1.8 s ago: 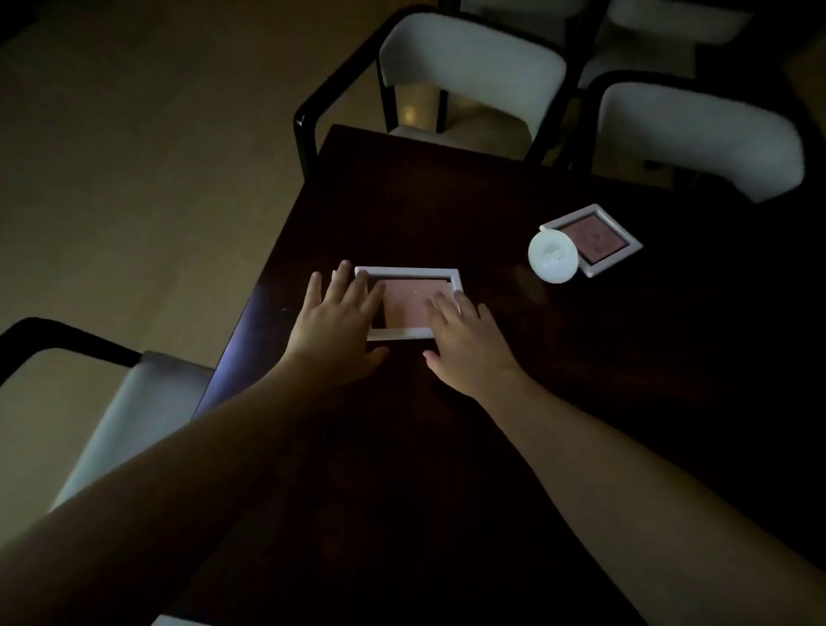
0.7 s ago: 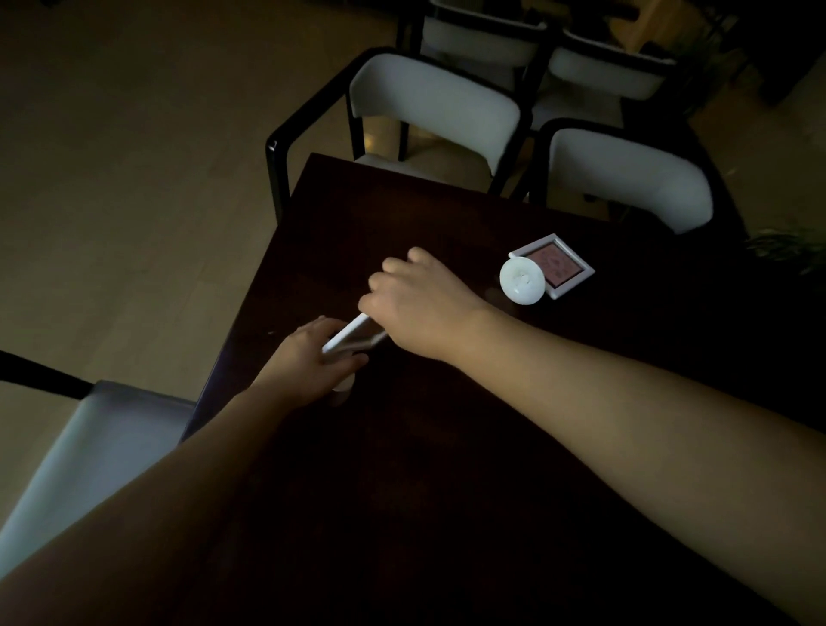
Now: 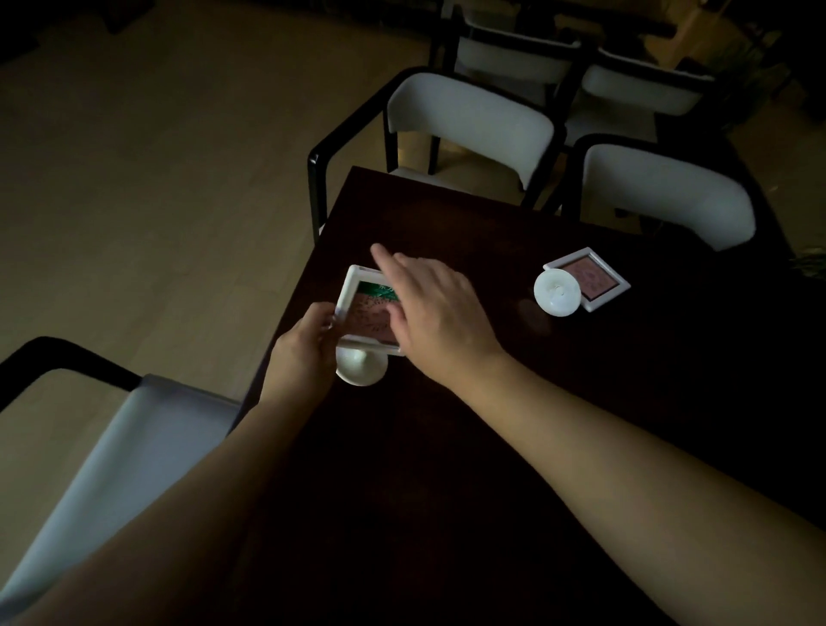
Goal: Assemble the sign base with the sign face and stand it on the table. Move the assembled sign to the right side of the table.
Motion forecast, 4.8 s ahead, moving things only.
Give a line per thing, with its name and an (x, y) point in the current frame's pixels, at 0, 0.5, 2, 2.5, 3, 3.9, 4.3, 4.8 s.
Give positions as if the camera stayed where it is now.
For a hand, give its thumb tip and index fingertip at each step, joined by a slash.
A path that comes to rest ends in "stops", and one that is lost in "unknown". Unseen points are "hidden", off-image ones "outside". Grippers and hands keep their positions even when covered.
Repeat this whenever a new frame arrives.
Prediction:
white sign stand with green and pink card: (373, 314) (369, 321) (480, 346) (593, 378) (696, 402) (788, 403) (796, 400) (804, 396)
left hand: (336, 328)/(342, 317) (351, 359)/(330, 330) (474, 443)/(473, 396) (612, 479)/(610, 431) (733, 502)/(722, 453) outside/(817, 448) outside outside
right hand: (394, 308)/(384, 248) (414, 302)/(413, 260) (490, 444)/(494, 404) (623, 485)/(632, 442) (737, 501)/(744, 464) outside outside outside

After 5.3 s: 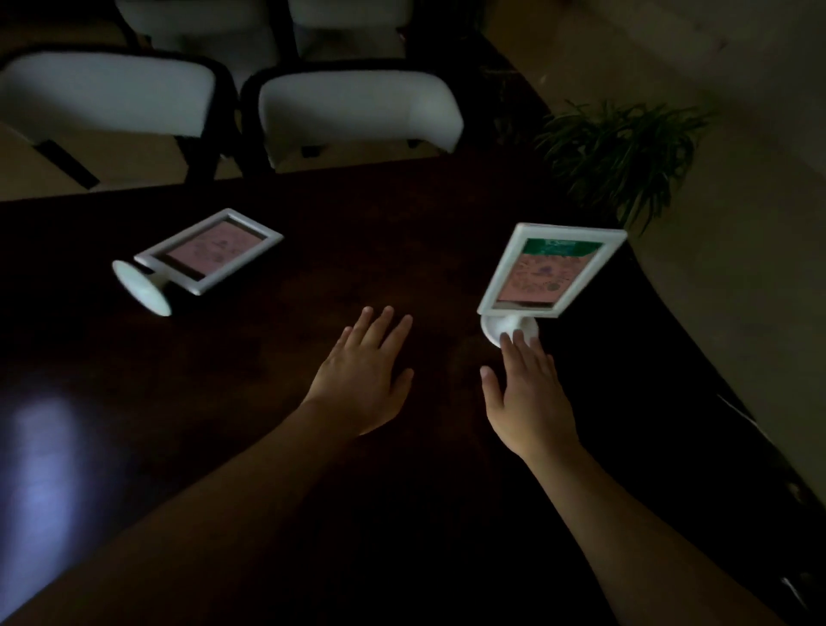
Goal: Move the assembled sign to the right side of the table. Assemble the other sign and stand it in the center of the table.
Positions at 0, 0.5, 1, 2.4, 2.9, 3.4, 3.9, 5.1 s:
white sign stand with pink card: (208, 252) (208, 252) (208, 251) (133, 238) (120, 280) (112, 281) (119, 281) (321, 305)
left hand: (406, 367)/(400, 306) (153, 304)/(126, 246) (122, 304)/(98, 243) (123, 395)/(115, 340) (129, 408)/(125, 360) (130, 400)/(103, 345) (123, 397)/(118, 344) (287, 410)/(297, 357)
right hand: (480, 367)/(500, 332) (286, 313)/(310, 267) (208, 277)/(238, 276) (172, 286)/(180, 259) (166, 311)/(160, 289) (151, 357)/(164, 342) (126, 378)/(147, 342) (302, 405)/(318, 366)

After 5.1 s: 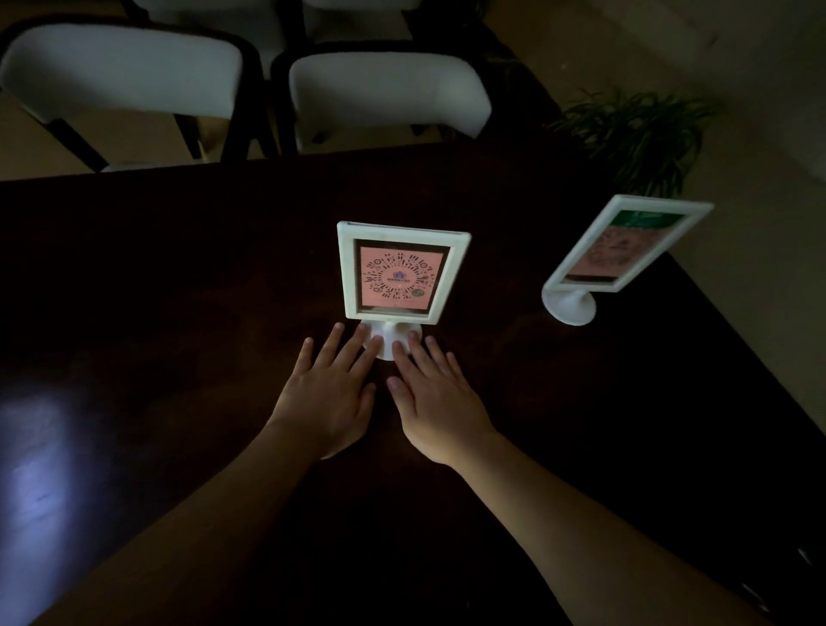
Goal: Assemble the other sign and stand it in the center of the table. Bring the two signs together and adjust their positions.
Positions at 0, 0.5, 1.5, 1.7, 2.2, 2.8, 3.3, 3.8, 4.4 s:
white sign stand with green and pink card: (616, 252) (616, 252) (616, 252) (616, 252) (616, 252) (616, 252) (587, 254) (590, 255) (584, 259)
white sign stand with pink card: (399, 280) (478, 280) (514, 274) (512, 276) (526, 273) stops
left hand: (373, 383)/(376, 332) (460, 379)/(455, 327) (502, 371)/(488, 317) (493, 374)/(479, 319) (499, 325)/(461, 257) (586, 233)/(584, 169) (572, 230)/(584, 212) (573, 219)/(577, 210) (567, 224)/(576, 217)
right hand: (392, 377)/(396, 341) (469, 373)/(471, 337) (505, 368)/(507, 329) (504, 373)/(507, 329) (587, 347)/(589, 308) (665, 207)/(657, 159) (670, 202)/(639, 196) (670, 201)/(643, 201) (666, 207)/(637, 207)

